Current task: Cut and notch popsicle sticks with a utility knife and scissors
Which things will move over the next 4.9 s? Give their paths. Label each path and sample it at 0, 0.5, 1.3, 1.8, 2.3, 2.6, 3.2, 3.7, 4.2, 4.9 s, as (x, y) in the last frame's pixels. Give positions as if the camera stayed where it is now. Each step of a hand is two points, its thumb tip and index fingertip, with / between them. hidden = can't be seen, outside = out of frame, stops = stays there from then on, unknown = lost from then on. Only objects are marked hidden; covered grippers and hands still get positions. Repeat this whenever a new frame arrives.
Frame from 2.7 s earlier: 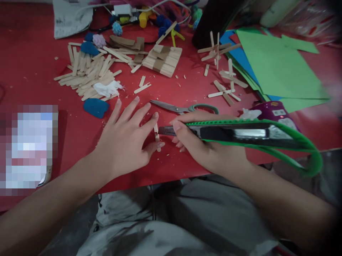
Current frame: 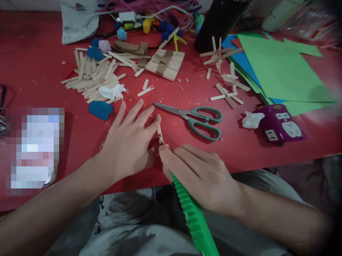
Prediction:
green and black utility knife: (191, 213) (250, 155) (231, 143) (232, 157) (233, 147) (234, 149) (237, 153) (235, 153) (231, 149) (226, 157)
notched popsicle stick: (160, 137) (160, 136) (158, 138) (160, 134) (159, 135) (158, 136) (158, 136) (156, 137) (155, 136) (153, 135)
left hand: (160, 142)/(161, 120) (165, 142)/(163, 119) (153, 142)/(162, 127) (146, 136)/(159, 128) (147, 137)/(139, 136) (149, 134)/(141, 131) (154, 136)/(147, 124) (151, 134)/(147, 122) (149, 134)/(151, 118) (144, 132)/(155, 123)
right hand: (173, 160)/(160, 155) (180, 133)/(176, 136) (177, 139)/(171, 137) (177, 140)/(170, 139) (178, 130)/(174, 134) (178, 134)/(172, 135) (176, 137)/(171, 140) (173, 135)/(167, 138) (170, 136)/(166, 137) (169, 141)/(170, 153)

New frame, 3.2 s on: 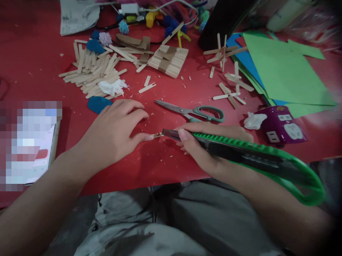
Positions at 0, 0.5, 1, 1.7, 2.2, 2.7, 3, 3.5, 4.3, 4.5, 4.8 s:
green and black utility knife: (242, 154) (239, 154) (235, 150) (230, 158) (212, 190) (213, 175) (220, 157) (218, 161) (225, 159) (221, 169) (221, 163)
notched popsicle stick: (159, 134) (156, 135) (155, 135) (154, 134) (163, 130) stops
left hand: (154, 134)/(148, 121) (151, 132)/(148, 120) (150, 132)/(152, 115) (144, 130)/(156, 121) (142, 131)/(154, 122) (143, 131)/(153, 123) stops
right hand: (179, 136)/(172, 139) (175, 134)/(168, 136) (172, 134)/(167, 136) (170, 140)/(171, 152) (171, 143)/(172, 156) (171, 147)/(170, 160) (172, 148)/(173, 160) (172, 147)/(169, 156) (174, 136)/(166, 139) (171, 140)/(166, 142) (173, 143)/(168, 152)

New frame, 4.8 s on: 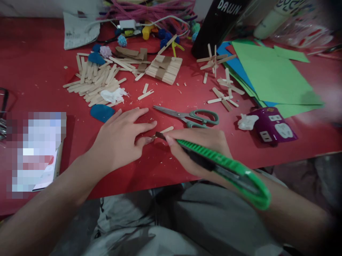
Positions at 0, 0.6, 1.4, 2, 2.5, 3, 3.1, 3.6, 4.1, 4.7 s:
green and black utility knife: (216, 162) (223, 150) (220, 118) (244, 132) (222, 136) (220, 142) (220, 145) (231, 150) (247, 141) (246, 144)
notched popsicle stick: (162, 132) (161, 132) (156, 136) (160, 135) (160, 140) (160, 140) (160, 142) (163, 144) (168, 140) (167, 142)
left hand: (145, 134)/(154, 125) (147, 135)/(154, 125) (146, 133)/(153, 127) (145, 136)/(150, 139) (139, 138)/(147, 142) (137, 139)/(144, 142) (135, 141)/(143, 145) (138, 140)/(143, 146) (150, 134)/(145, 146) (152, 136)/(146, 148)
right hand: (172, 146)/(168, 154) (173, 135)/(168, 140) (179, 116)/(177, 128) (193, 116)/(187, 117) (179, 126)/(172, 123) (175, 132)/(171, 129) (174, 137)/(169, 131) (180, 138)/(174, 135) (194, 134)/(187, 128) (190, 137)/(184, 135)

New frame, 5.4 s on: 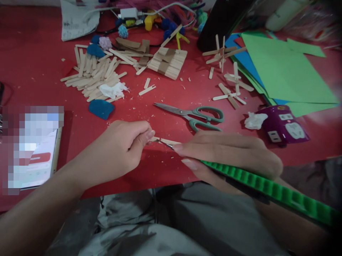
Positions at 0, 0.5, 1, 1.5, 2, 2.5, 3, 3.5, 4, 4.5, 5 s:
green and black utility knife: (254, 185) (209, 160) (182, 146) (181, 151) (181, 151) (181, 151) (181, 151) (181, 151) (182, 147) (228, 185) (215, 213)
notched popsicle stick: (167, 142) (171, 144) (183, 158) (184, 159) (188, 164) (172, 129) (161, 173) (148, 146) (131, 137) (150, 158) (151, 157)
left hand: (149, 134)/(142, 148) (150, 133)/(143, 146) (154, 133)/(153, 149) (159, 136)/(153, 149) (163, 139)/(147, 154) (148, 129)/(139, 143) (153, 159)/(141, 169) (155, 176)/(155, 158) (122, 149)/(120, 154) (136, 156)/(122, 171) (139, 155)/(132, 163)

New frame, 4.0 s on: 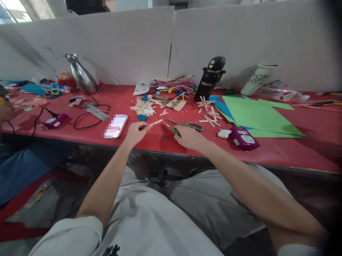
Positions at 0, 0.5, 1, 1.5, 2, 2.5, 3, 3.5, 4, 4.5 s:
green and black utility knife: (175, 131) (184, 131) (177, 137) (181, 129) (181, 130) (176, 133) stops
notched popsicle stick: (155, 123) (161, 135) (161, 137) (162, 135) (161, 134) (159, 131) (158, 130) (155, 128) (156, 130) (159, 133)
gray-green handled scissors: (185, 125) (185, 125) (185, 125) (185, 125) (185, 125) (184, 126) (187, 127) (190, 126) (184, 135) (185, 137)
left hand: (151, 126)/(148, 131) (155, 132)/(148, 137) (156, 134)/(152, 138) (155, 132)/(150, 137) (155, 131)/(146, 137) (153, 129)/(144, 135) (151, 129)/(144, 136) (149, 127)/(142, 137) (150, 129)/(144, 137) (153, 131)/(147, 138)
right hand: (176, 135)/(174, 132) (182, 132)/(183, 133) (178, 137)/(176, 138) (181, 130)/(179, 129) (177, 132)/(175, 131) (191, 133)/(192, 129) (197, 133)/(195, 131) (187, 134)/(192, 129) (178, 144)/(189, 140) (179, 145)/(188, 140)

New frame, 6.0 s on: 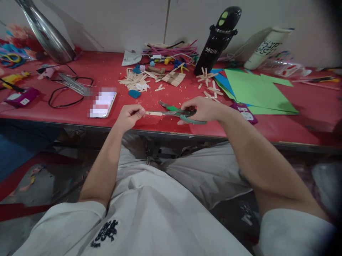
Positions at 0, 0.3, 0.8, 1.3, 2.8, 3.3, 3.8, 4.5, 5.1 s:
right hand: (177, 124)/(184, 118) (179, 123)/(184, 119) (179, 123)/(185, 120) (181, 122)/(185, 122) (180, 125)/(186, 121) (182, 126)/(187, 125) (181, 124)/(186, 124) (179, 124)/(184, 124) (182, 123)/(188, 122)

